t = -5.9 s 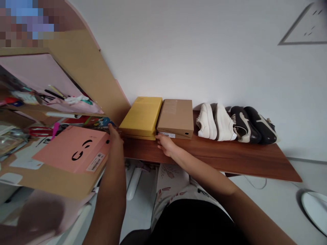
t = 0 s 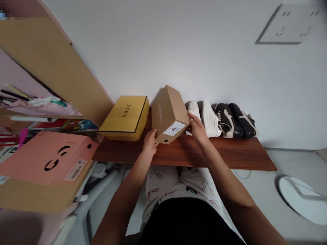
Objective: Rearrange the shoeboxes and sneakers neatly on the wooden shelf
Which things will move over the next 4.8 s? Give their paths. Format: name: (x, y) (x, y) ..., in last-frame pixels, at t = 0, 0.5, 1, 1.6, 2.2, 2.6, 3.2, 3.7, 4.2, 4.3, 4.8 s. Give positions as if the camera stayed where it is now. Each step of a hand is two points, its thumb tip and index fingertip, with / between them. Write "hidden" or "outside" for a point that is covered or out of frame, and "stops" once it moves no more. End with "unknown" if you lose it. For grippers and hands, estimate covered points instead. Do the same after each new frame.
brown cardboard shoebox: (170, 115) (164, 117) stops
white sneaker: (193, 112) (193, 112) (193, 112) (193, 112) (194, 118) (195, 117) (191, 117) (191, 117) (191, 122) stops
left hand: (155, 129)/(155, 129) (149, 123)/(146, 119) (150, 124)/(146, 121) (156, 130)/(146, 124) (198, 134)/(186, 125) (198, 132)/(191, 123) (196, 134)/(197, 130) (199, 134)/(200, 125) (236, 138)/(227, 132) (236, 136)/(229, 133) (238, 134)/(238, 130)
right hand: (189, 119)/(187, 113) (182, 126)/(176, 126) (180, 127)/(175, 130) (195, 131)/(192, 127) (211, 134)/(216, 127) unknown

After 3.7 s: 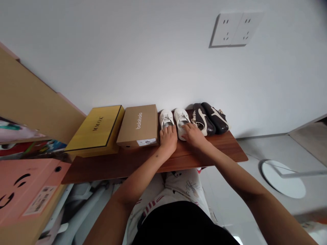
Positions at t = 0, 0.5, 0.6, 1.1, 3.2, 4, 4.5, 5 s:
yellow shoebox: (97, 129) (97, 129) (97, 129) (97, 129) (97, 129) (91, 132) (76, 126) (101, 133)
left hand: (176, 137)/(176, 128) (211, 136)/(203, 131) (211, 134)/(205, 131) (212, 132)/(212, 128) (155, 157)/(158, 156) (79, 146)/(75, 148) (96, 151)/(93, 150) (115, 159)/(112, 156)
right hand: (184, 135)/(182, 128) (219, 126)/(222, 127) (219, 126)/(221, 127) (218, 128)/(220, 124) (156, 149)/(155, 153) (145, 132)/(150, 135) (130, 149)/(129, 136) (135, 151)/(130, 145)

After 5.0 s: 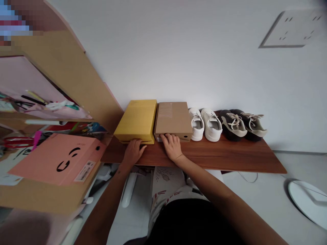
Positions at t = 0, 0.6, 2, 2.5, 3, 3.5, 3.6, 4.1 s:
white sneaker: (196, 124) (196, 124) (201, 120) (199, 122) stops
white sneaker: (211, 125) (211, 125) (220, 126) stops
black sneaker with cream stripe: (232, 125) (232, 125) (232, 125) (234, 121) (238, 121) (241, 121) (239, 124) (239, 124)
black sneaker with cream stripe: (252, 126) (252, 126) (252, 126) (251, 121) (258, 117) (252, 121) stops
left hand: (145, 147)/(143, 144) (148, 141)/(144, 131) (196, 128)/(195, 125) (243, 136)/(243, 127) (245, 126)/(245, 127) (244, 137)/(235, 124) (233, 141)/(227, 127) (176, 136)/(171, 127)
right hand: (165, 143)/(160, 137) (171, 140)/(166, 131) (227, 136)/(223, 139) (249, 131)/(255, 128) (272, 128)/(269, 127) (270, 132)/(271, 134) (273, 134)/(276, 135) (211, 135)/(213, 127)

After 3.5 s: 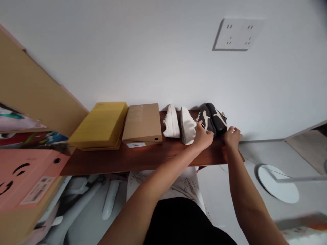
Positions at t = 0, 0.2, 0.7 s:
left hand: (207, 134)/(200, 122) (196, 139)/(192, 126) (142, 139)/(137, 131)
right hand: (231, 127)/(233, 128) (232, 129)/(236, 129) (175, 135)/(178, 127)

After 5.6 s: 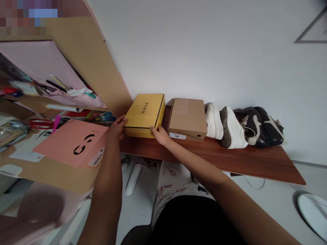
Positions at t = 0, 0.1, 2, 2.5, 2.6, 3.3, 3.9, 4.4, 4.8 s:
brown cardboard shoebox: (188, 118) (188, 118) (179, 112) (182, 112) (187, 112) (182, 115) (181, 118) stops
left hand: (128, 120)/(125, 116) (128, 120)/(126, 116) (175, 120)/(172, 111) (165, 121)/(169, 118) (167, 123)/(170, 123) (172, 124)/(165, 119) (172, 127)/(163, 121) (218, 134)/(205, 125) (219, 133)/(213, 125)
right hand: (150, 127)/(152, 126) (151, 128)/(153, 127) (192, 128)/(185, 129) (192, 117)/(196, 107) (198, 117)/(201, 107) (197, 129)/(193, 128) (204, 133)/(202, 129) (234, 144)/(238, 138) (231, 143)/(233, 138)

